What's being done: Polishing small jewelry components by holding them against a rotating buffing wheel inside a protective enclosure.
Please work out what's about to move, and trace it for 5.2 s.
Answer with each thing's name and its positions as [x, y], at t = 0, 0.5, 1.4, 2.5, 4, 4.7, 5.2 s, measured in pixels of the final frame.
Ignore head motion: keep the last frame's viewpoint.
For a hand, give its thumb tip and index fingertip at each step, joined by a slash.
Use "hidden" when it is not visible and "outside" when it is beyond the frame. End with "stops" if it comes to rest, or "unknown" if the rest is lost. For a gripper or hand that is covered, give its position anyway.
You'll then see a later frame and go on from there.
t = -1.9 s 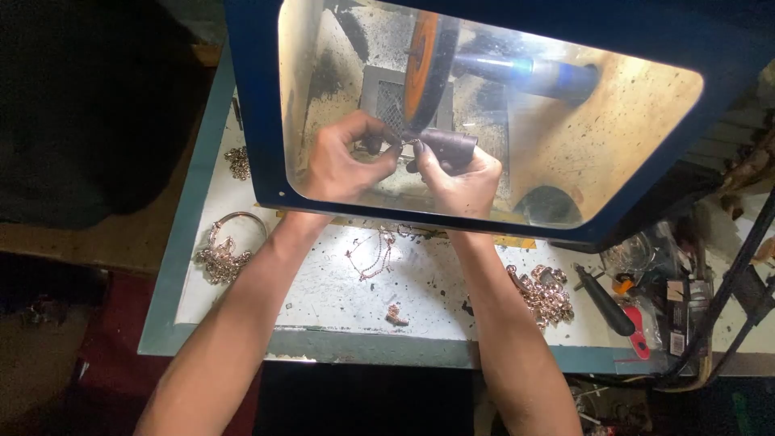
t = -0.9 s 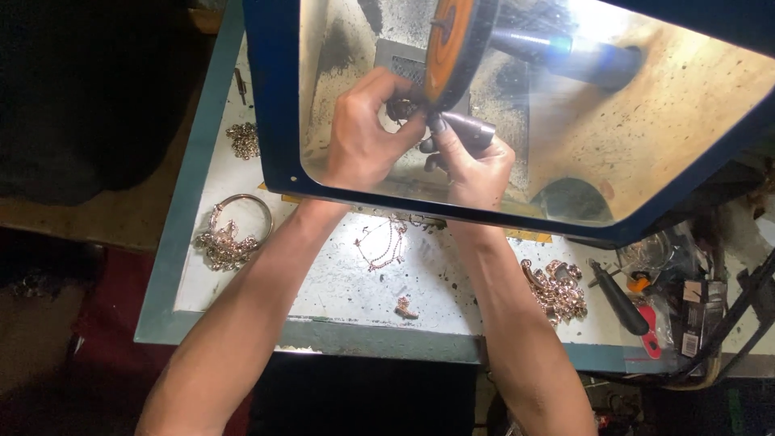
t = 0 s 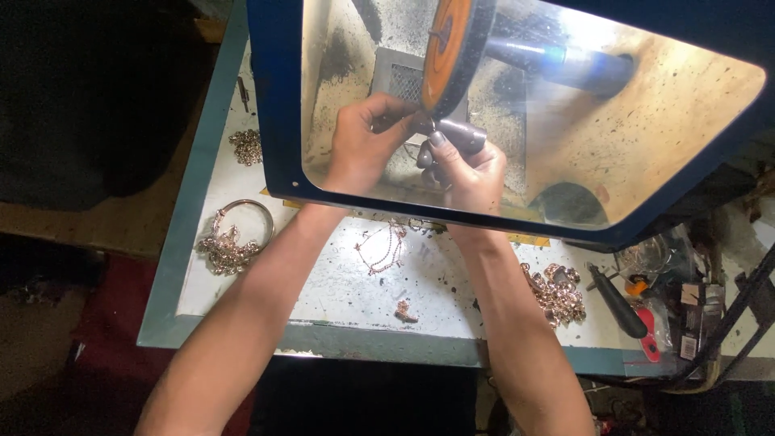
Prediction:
thin rose-gold chain bracelet: [429, 122] [428, 123] [411, 121] [408, 129] [417, 123] [422, 127] [423, 127]
left hand: [423, 115]/[422, 107] [418, 117]/[419, 104] [398, 97]/[405, 94] [398, 114]/[403, 107] [397, 108]/[406, 103] [411, 128]/[419, 111] [407, 135]/[416, 112]
right hand: [432, 131]/[430, 127] [431, 127]/[430, 124] [419, 141]/[414, 117] [423, 139]/[422, 136] [420, 119]/[427, 123] [427, 126]/[426, 125] [426, 126]/[429, 124]

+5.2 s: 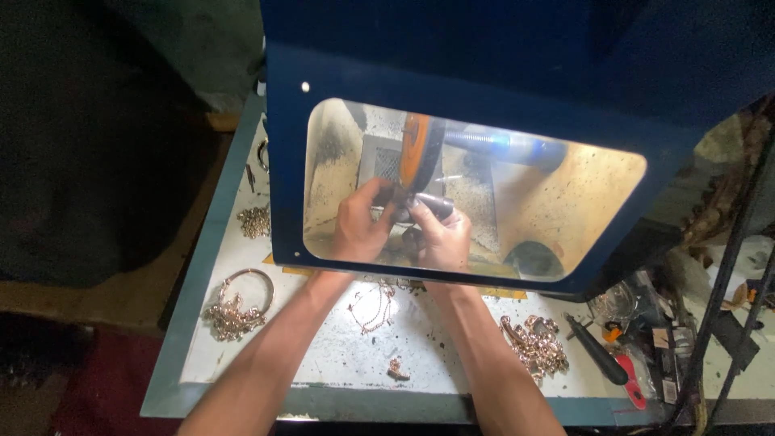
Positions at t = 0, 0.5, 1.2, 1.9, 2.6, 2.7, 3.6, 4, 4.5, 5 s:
left hand: [392, 207]/[398, 188] [396, 211]/[399, 190] [392, 211]/[393, 199] [404, 207]/[400, 193] [396, 196]/[396, 191] [397, 195]/[396, 189] [394, 201]/[391, 187] [397, 202]/[385, 191] stops
right hand: [406, 200]/[409, 198] [406, 197]/[408, 198] [399, 209]/[401, 210] [411, 205]/[409, 205] [415, 200]/[414, 204] [416, 196]/[414, 200] [406, 198]/[409, 201] [401, 204]/[404, 201] [395, 205]/[397, 209] [396, 202]/[396, 212]

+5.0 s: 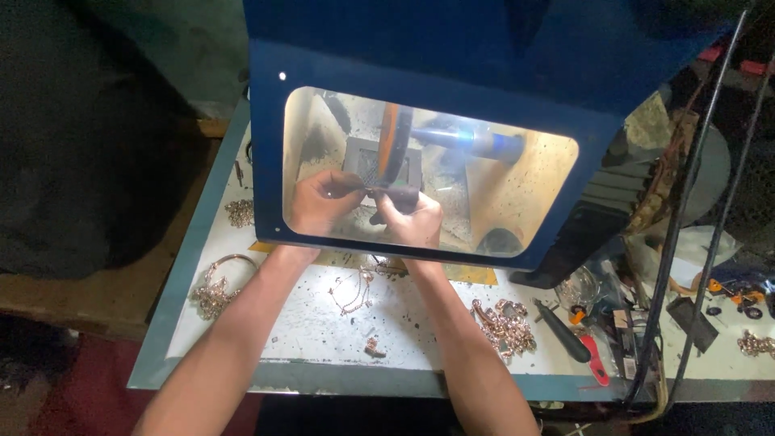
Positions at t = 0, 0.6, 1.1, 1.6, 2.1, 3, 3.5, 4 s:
left hand: [367, 193]/[360, 179] [366, 192]/[362, 180] [365, 185]/[351, 167] [374, 183]/[352, 168] [369, 175]/[353, 161] [376, 184]/[368, 173] stops
right hand: [370, 192]/[371, 201] [372, 191]/[374, 200] [377, 186]/[381, 193] [385, 185]/[388, 189] [381, 195]/[379, 193] [387, 190]/[387, 188] [382, 187]/[385, 188] [380, 186]/[385, 187]

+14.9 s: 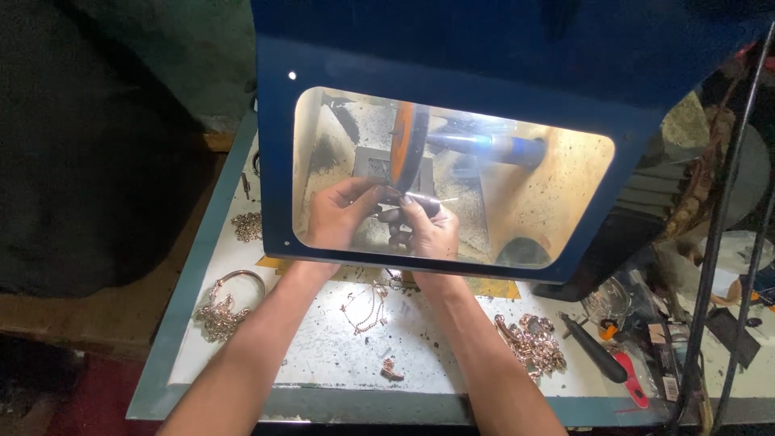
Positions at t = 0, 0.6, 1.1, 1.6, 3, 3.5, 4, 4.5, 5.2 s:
left hand: [384, 185]/[386, 176] [384, 184]/[385, 175] [374, 178]/[386, 176] [378, 186]/[389, 185] [367, 179]/[379, 182] [378, 194]/[395, 189] [381, 198]/[398, 188] stops
right hand: [400, 195]/[396, 200] [400, 194]/[398, 200] [391, 198]/[388, 199] [389, 208]/[387, 203] [379, 206]/[370, 201] [396, 201]/[390, 194] [392, 198]/[387, 190] [393, 197]/[387, 191] [390, 202]/[383, 195]

